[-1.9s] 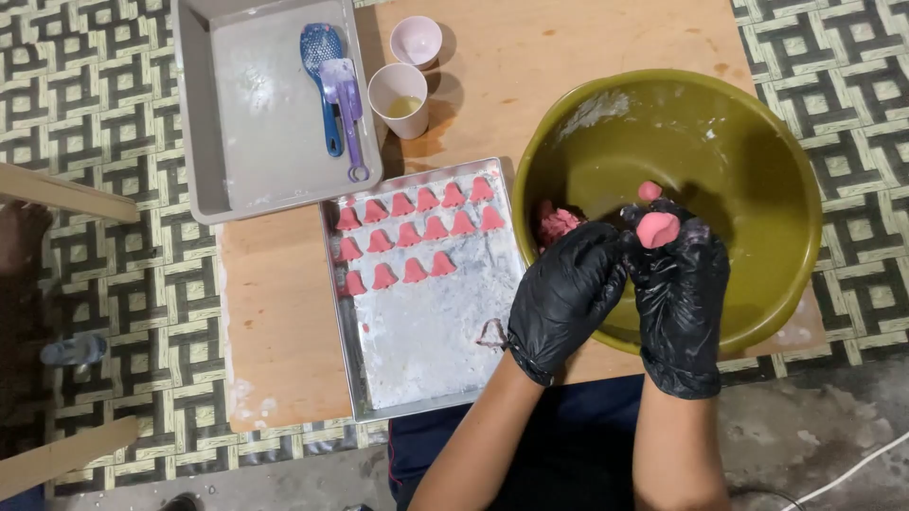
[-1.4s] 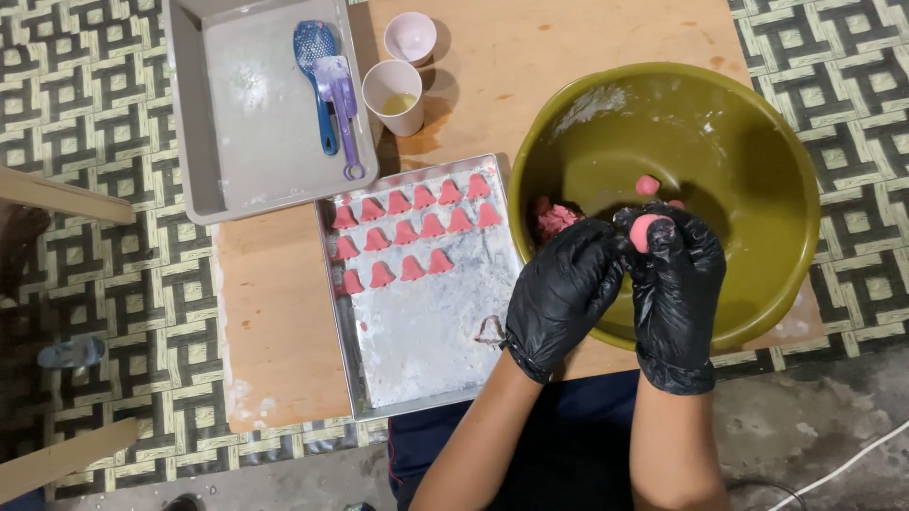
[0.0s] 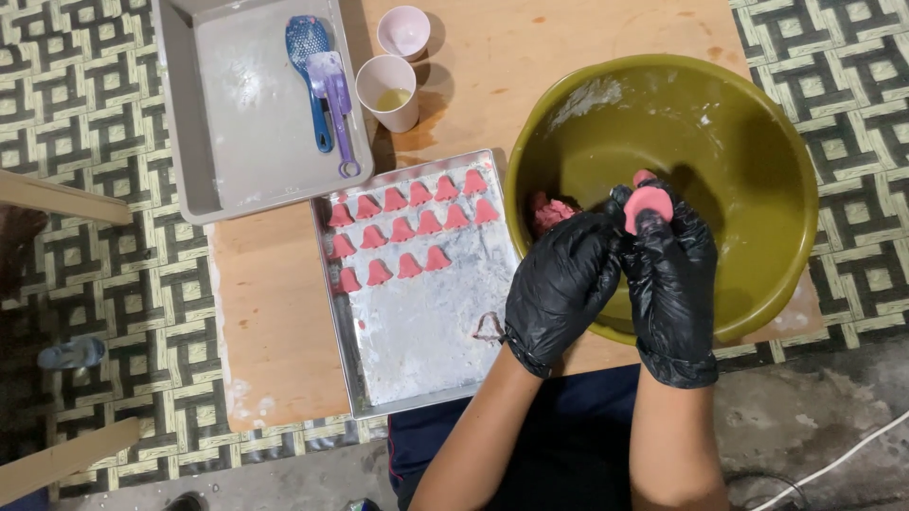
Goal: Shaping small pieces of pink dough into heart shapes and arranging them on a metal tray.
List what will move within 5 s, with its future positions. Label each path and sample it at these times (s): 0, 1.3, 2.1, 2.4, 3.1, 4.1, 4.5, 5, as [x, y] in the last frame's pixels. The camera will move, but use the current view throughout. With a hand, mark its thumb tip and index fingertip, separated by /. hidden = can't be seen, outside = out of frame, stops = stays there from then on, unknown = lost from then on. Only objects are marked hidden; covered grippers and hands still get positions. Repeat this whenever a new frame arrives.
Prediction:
pink dough piece: [648, 207] [645, 195] [646, 207] [645, 212] [647, 228] [654, 225] [652, 215] [668, 211]
right hand: [643, 217]/[651, 193] [654, 207]/[652, 183] [655, 211]/[657, 190] [672, 223]/[650, 197] [668, 214]/[653, 204] [664, 208]/[654, 218] [661, 210]/[654, 227] [658, 204]/[655, 215]

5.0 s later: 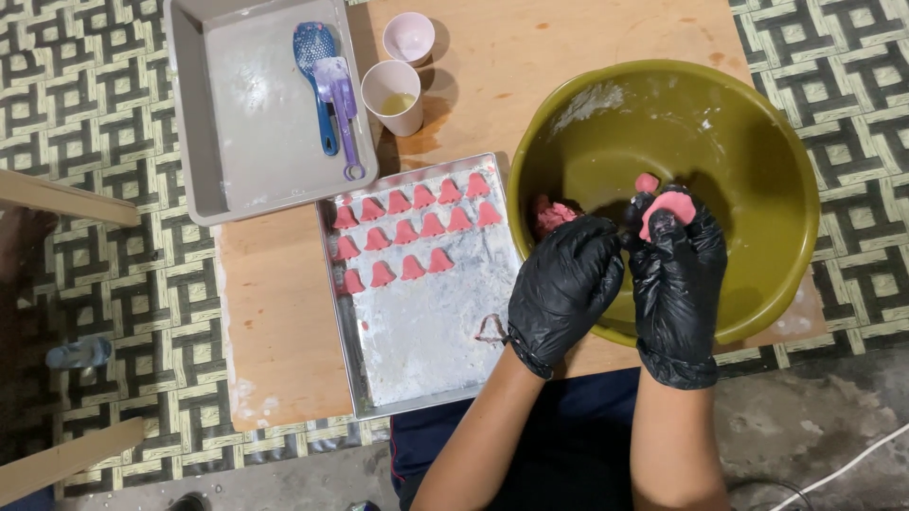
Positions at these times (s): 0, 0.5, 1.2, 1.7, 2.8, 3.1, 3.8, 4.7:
pink dough piece: [669, 212] [667, 205] [664, 206] [662, 209] [636, 214] stops
bell-shaped metal cookie cutter: [491, 329] [491, 329] [487, 323] [485, 319] [637, 216] [639, 216] stops
left hand: [616, 259]/[615, 243] [617, 256]/[615, 241] [499, 317]/[494, 279] [494, 344]/[486, 303] [637, 243]/[628, 183] [641, 243]/[637, 182] [635, 242]/[642, 184] [646, 243]/[650, 188]
right hand: [659, 204]/[656, 215] [655, 214]/[665, 189] [716, 229]/[679, 190] [697, 239]/[663, 202] [701, 231]/[669, 204] [698, 232]/[671, 208] [699, 232]/[677, 212] [701, 223]/[673, 197]

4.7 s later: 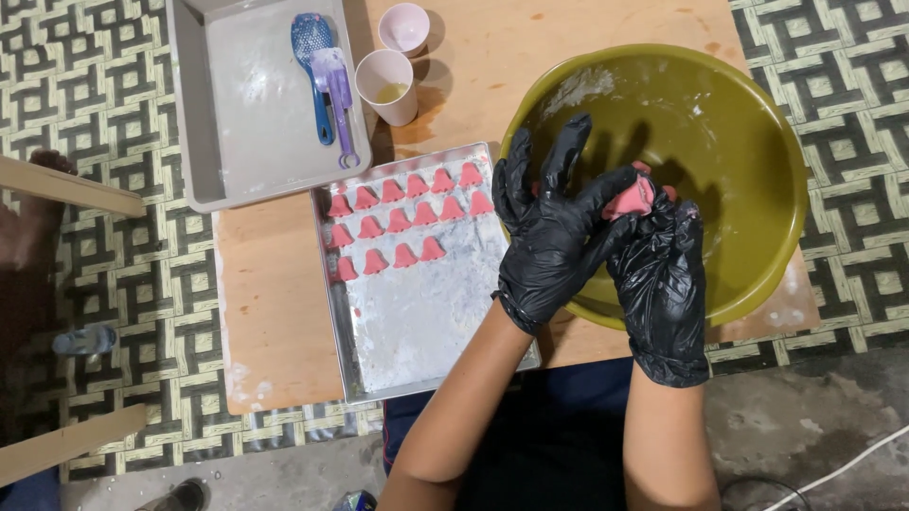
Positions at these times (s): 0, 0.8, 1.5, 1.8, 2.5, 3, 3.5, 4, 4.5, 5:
left hand: [635, 227]/[637, 173] [633, 227]/[634, 172] [634, 224]/[632, 172] [631, 225]/[632, 177] [629, 228]/[632, 178] [627, 228]/[629, 177] [633, 226]/[634, 170] [635, 233]/[631, 168] [636, 235]/[619, 171] [633, 237]/[613, 172]
right hand: [695, 211]/[667, 186] [700, 209]/[670, 185] [699, 211]/[667, 187] [700, 211]/[668, 189] [685, 216]/[666, 191] [682, 209]/[662, 187] [674, 211]/[662, 188] [660, 210]/[658, 184] [652, 210]/[653, 185] [650, 215]/[654, 189]

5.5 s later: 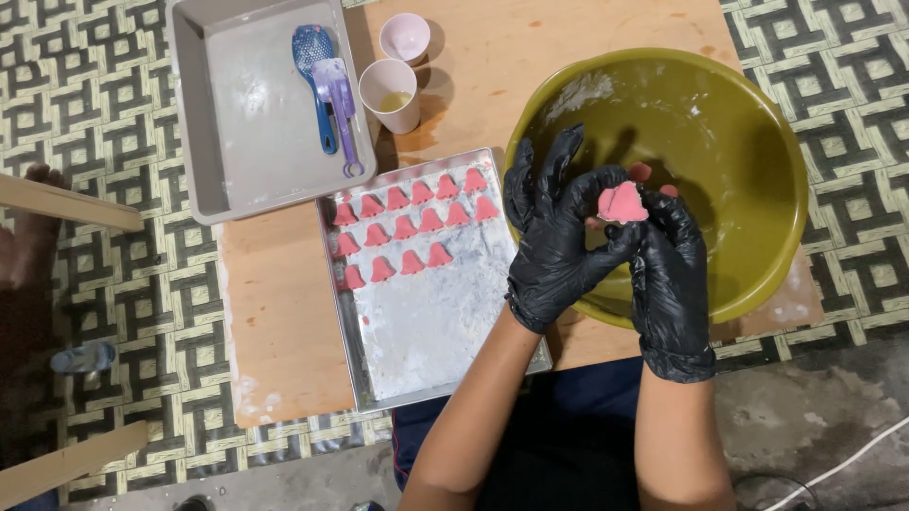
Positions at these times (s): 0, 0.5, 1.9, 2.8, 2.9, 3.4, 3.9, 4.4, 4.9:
pink dough piece: [622, 203] [633, 215] [632, 203] [638, 212] [638, 211] [638, 211] [635, 210] [638, 204] [626, 204]
left hand: [635, 237]/[617, 174] [639, 248]/[632, 187] [645, 232]/[634, 167] [649, 245]/[649, 170] [652, 237]/[649, 170] [650, 243]/[654, 179] [647, 234]/[652, 172] [646, 234]/[651, 176] [649, 218]/[618, 138]
right hand: [637, 227]/[648, 196] [649, 219]/[656, 186] [652, 215]/[648, 187] [645, 217]/[655, 201] [643, 216]/[652, 200] [644, 216]/[652, 199] [641, 219]/[650, 199] [642, 214]/[650, 195] [635, 208]/[642, 193]

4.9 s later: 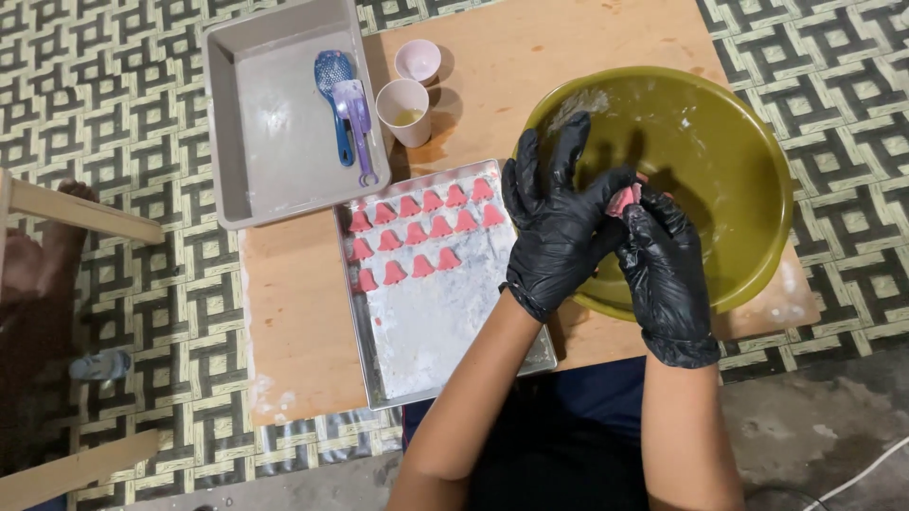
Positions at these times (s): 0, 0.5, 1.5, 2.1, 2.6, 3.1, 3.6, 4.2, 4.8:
pink dough piece: [622, 200] [625, 207] [474, 249] [471, 252] [471, 255] [472, 254] [478, 241] stops
bell-shaped metal cookie cutter: [622, 200] [587, 227] [405, 284] [404, 285] [401, 286] [406, 286] [487, 308] [498, 305] [498, 305]
pink dough piece: [641, 177] [641, 177] [641, 177] [641, 177] [641, 177] [641, 177] [641, 177] [632, 159] [646, 180]
left hand: [643, 210]/[611, 136] [586, 251]/[576, 194] [438, 286]/[406, 260] [436, 289]/[405, 262] [433, 288]/[403, 262] [436, 292]/[407, 266] [498, 328]/[485, 294] [510, 330]/[483, 284] [613, 231]/[617, 208]
right hand: [631, 205]/[637, 190] [653, 214]/[643, 193] [477, 253]/[477, 238] [478, 254]/[475, 240] [476, 257]/[474, 244] [481, 257]/[475, 237] [581, 204]/[580, 186] [636, 167]/[628, 160] [668, 173]/[642, 174]

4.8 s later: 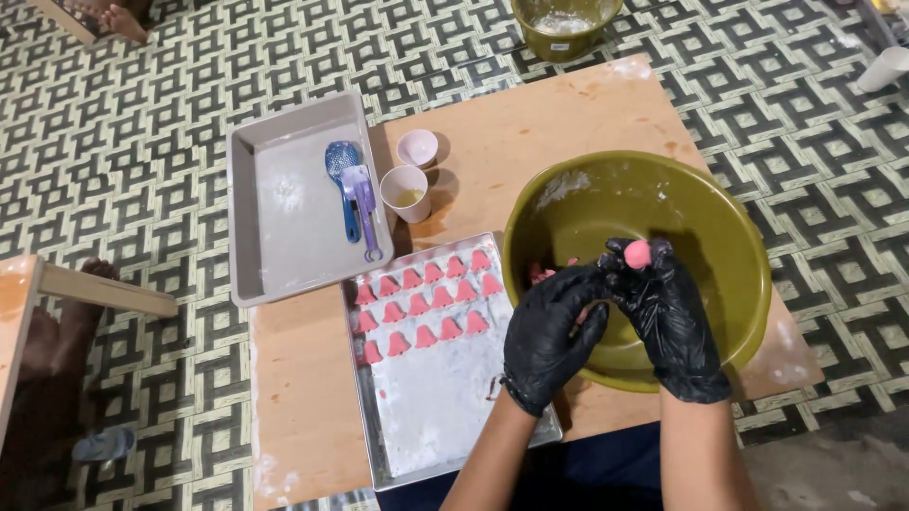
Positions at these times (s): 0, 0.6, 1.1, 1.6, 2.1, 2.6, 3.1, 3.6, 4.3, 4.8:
right hand: [657, 249]/[633, 249] [641, 256]/[637, 238] [642, 256]/[639, 243] [649, 244]/[638, 234] [645, 253]/[640, 248] [646, 251]/[641, 248] [655, 249]/[648, 253] [646, 247]/[644, 247] [637, 250]/[643, 243] [633, 246]/[637, 238]

